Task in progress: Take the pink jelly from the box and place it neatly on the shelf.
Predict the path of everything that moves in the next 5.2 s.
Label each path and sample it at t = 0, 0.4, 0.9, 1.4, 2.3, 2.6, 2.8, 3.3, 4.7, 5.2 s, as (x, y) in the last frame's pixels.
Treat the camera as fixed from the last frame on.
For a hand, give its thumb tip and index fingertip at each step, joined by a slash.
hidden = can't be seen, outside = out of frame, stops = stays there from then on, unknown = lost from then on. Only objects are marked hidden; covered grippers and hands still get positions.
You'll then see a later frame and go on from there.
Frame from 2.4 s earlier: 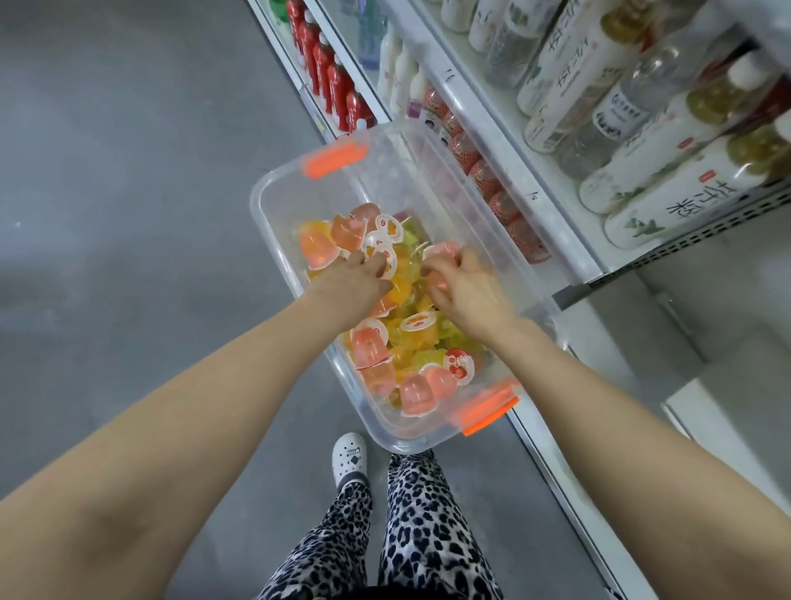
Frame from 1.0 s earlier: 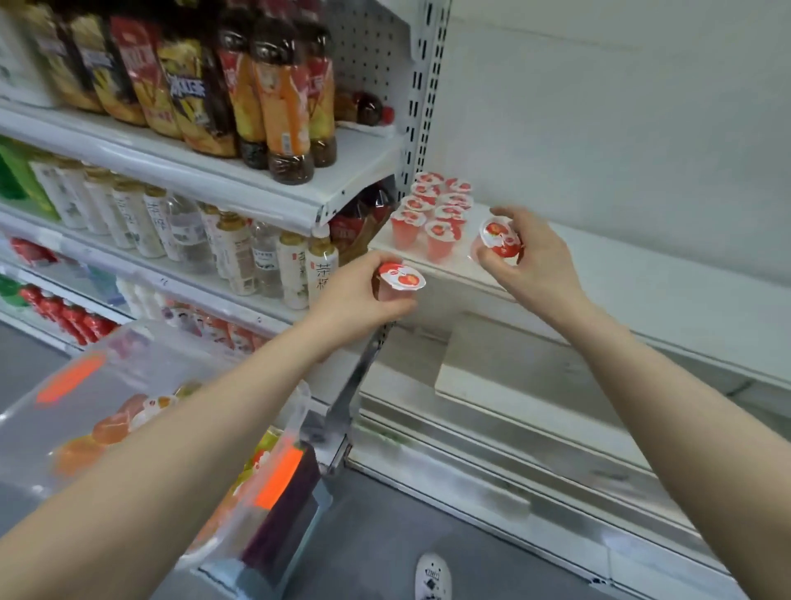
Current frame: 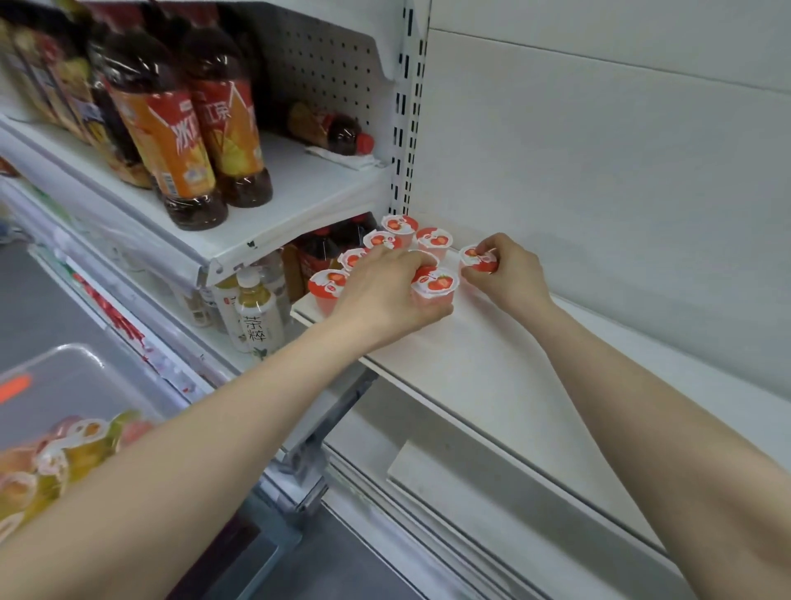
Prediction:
pink jelly cup: (435, 285) (449, 281) (460, 280) stops
pink jelly cup: hidden hidden hidden hidden hidden hidden (58, 460) (86, 448) (64, 474) (88, 474)
left hand: (450, 301)/(434, 271) (457, 290)/(448, 268) (468, 295)/(454, 265) (472, 292)/(455, 252) (138, 389)/(153, 337) (8, 482)/(23, 439) outside outside (11, 530)/(35, 477) (60, 505)/(72, 453)
right hand: (466, 268)/(478, 256) (464, 276)/(474, 253) (516, 278)/(515, 251) (524, 280)/(525, 251) (228, 409)/(253, 352) (102, 515)/(131, 462) (91, 540)/(121, 491) (127, 450)/(127, 437) (83, 489)/(94, 468) (104, 478)/(126, 466)

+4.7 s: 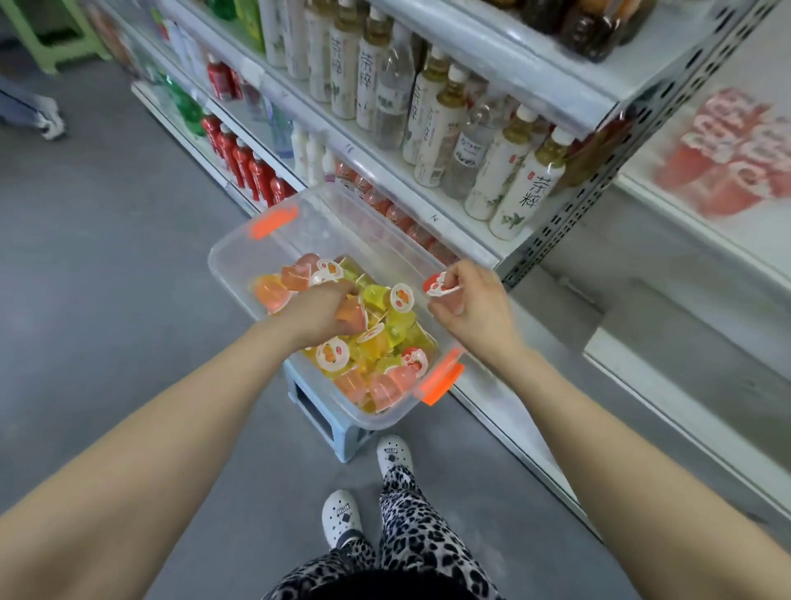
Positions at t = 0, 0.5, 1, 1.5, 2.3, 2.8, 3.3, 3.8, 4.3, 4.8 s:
pink jelly cup: (442, 289) (592, 280) outside outside outside stops
pink jelly cup: (351, 312) (477, 279) (684, 248) (724, 226) outside (784, 220) stops
left hand: (359, 330)/(355, 293) (485, 310)/(479, 270) (695, 281)/(700, 232) (746, 252)/(741, 213) outside outside (738, 194)/(729, 152) (423, 250)/(415, 228) (275, 290)/(275, 281) (272, 284)/(276, 278)
right hand: (434, 306)/(449, 291) (564, 290)/(600, 282) outside outside outside outside outside (508, 302)/(517, 266) (384, 333)/(383, 302) (301, 285)/(292, 264)

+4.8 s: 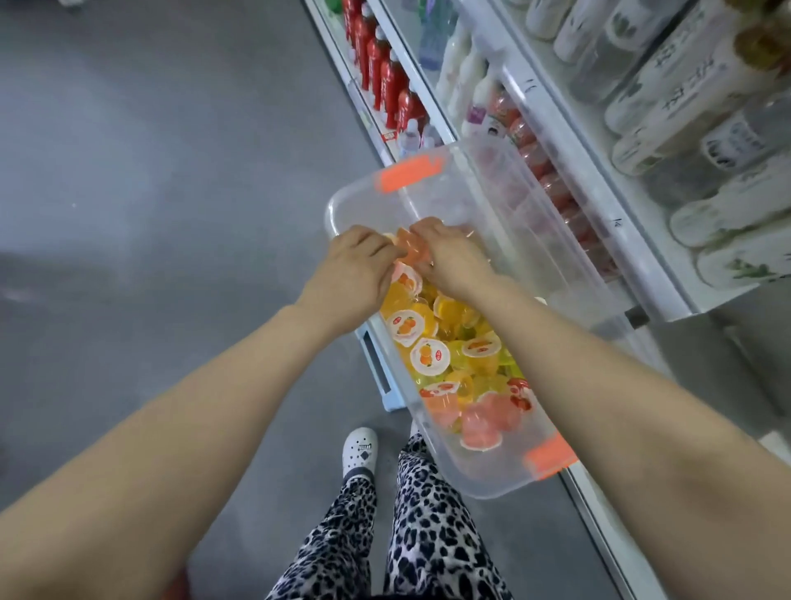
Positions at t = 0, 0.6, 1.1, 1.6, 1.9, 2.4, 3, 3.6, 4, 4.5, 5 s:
pink jelly cup: (414, 247) (493, 287) (502, 296) (613, 367) outside hidden outside outside outside outside outside
pink jelly cup: hidden hidden hidden (477, 292) (614, 350) outside outside outside outside outside outside
left hand: (390, 264)/(394, 253) (399, 260)/(411, 237) (384, 279)/(392, 253) (479, 318)/(492, 256) (607, 391)/(621, 329) outside outside outside outside outside outside
right hand: (416, 262)/(413, 232) (481, 297)/(494, 263) (494, 312)/(510, 281) (572, 362)/(615, 326) (757, 463)/outside outside outside outside outside outside outside

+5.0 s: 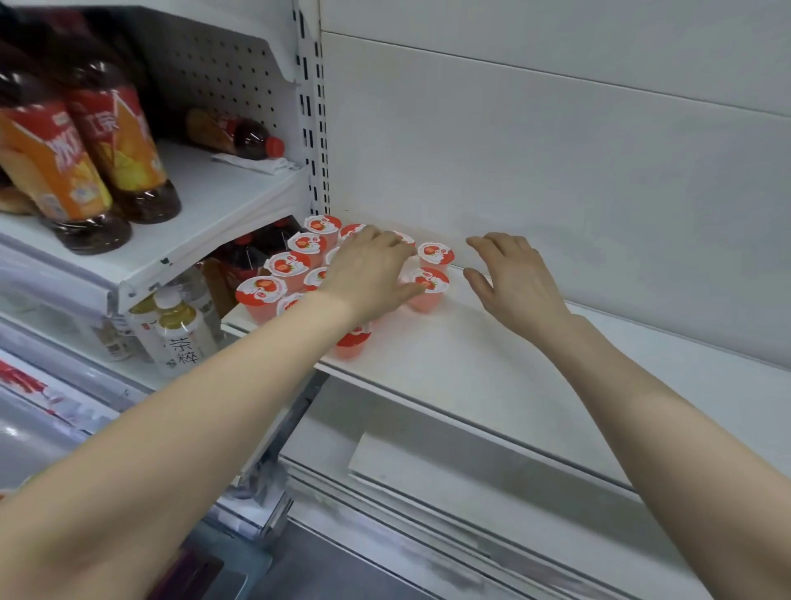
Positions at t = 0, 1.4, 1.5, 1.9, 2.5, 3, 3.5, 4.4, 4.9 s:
pink jelly cup: outside outside outside outside outside outside (21, 574) outside (125, 452)
pink jelly cup: outside outside outside outside outside outside outside outside (32, 503)
left hand: (424, 281)/(413, 246) outside outside outside outside outside outside outside (48, 537)/(81, 450)
right hand: (474, 272)/(477, 245) outside outside outside outside outside (15, 593)/(29, 549) outside (101, 466)/(138, 447)

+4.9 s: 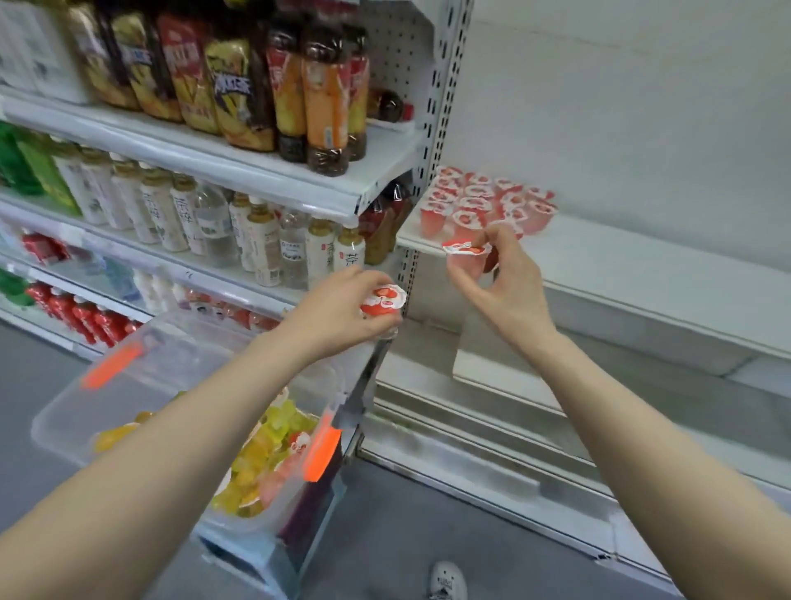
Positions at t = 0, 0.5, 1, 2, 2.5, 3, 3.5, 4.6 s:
pink jelly cup: (467, 255) (585, 232) (549, 223) stops
pink jelly cup: (383, 302) (507, 248) (516, 242) (543, 242) (540, 248) stops
pink jelly cup: (296, 467) (296, 467) (296, 467) (296, 467) (296, 467) (296, 467) (296, 467) (280, 378)
pink jelly cup: (275, 487) (275, 487) (275, 487) (275, 487) (275, 487) (275, 487) (275, 487) (293, 458)
left hand: (401, 317)/(392, 280) (521, 263)/(511, 228) (538, 250)/(515, 225) (565, 251)/(536, 226) (482, 236)/(472, 209) (290, 338)/(283, 312) (196, 445)/(193, 437) (296, 472)/(300, 443)
right hand: (452, 263)/(474, 252) (575, 235)/(588, 226) (540, 233)/(548, 221) (583, 225)/(581, 204) (547, 225)/(545, 205) (372, 341)/(372, 314) (272, 459)/(271, 444) (285, 385)/(295, 374)

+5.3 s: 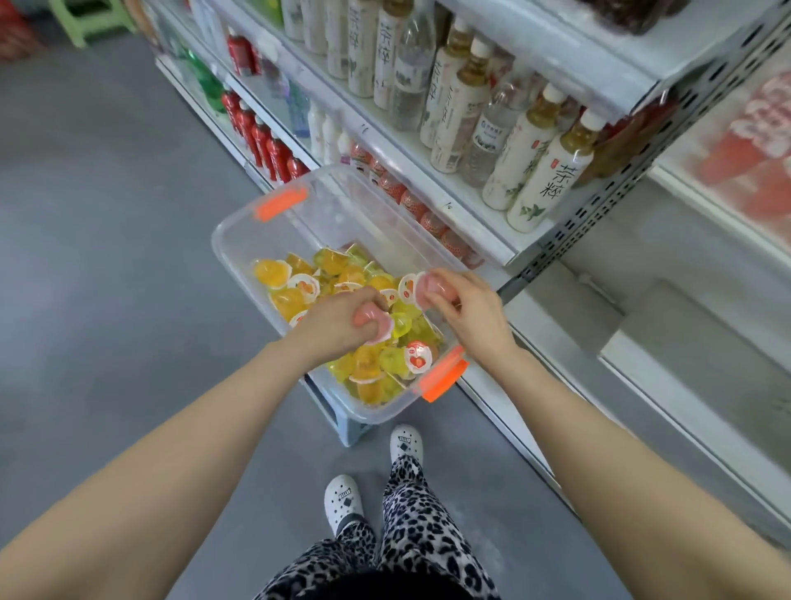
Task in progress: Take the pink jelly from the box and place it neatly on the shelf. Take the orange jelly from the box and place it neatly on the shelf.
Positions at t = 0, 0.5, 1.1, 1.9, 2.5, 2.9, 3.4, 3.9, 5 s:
pink jelly cup: (433, 289) (595, 284) outside outside outside outside outside hidden hidden
pink jelly cup: (373, 323) (469, 281) outside outside outside outside outside hidden hidden
left hand: (376, 327)/(385, 309) (484, 289)/(494, 250) outside outside outside outside outside outside (348, 327)/(345, 312)
right hand: (428, 294)/(430, 274) (566, 292)/(597, 236) outside outside outside outside outside outside (417, 334)/(412, 323)

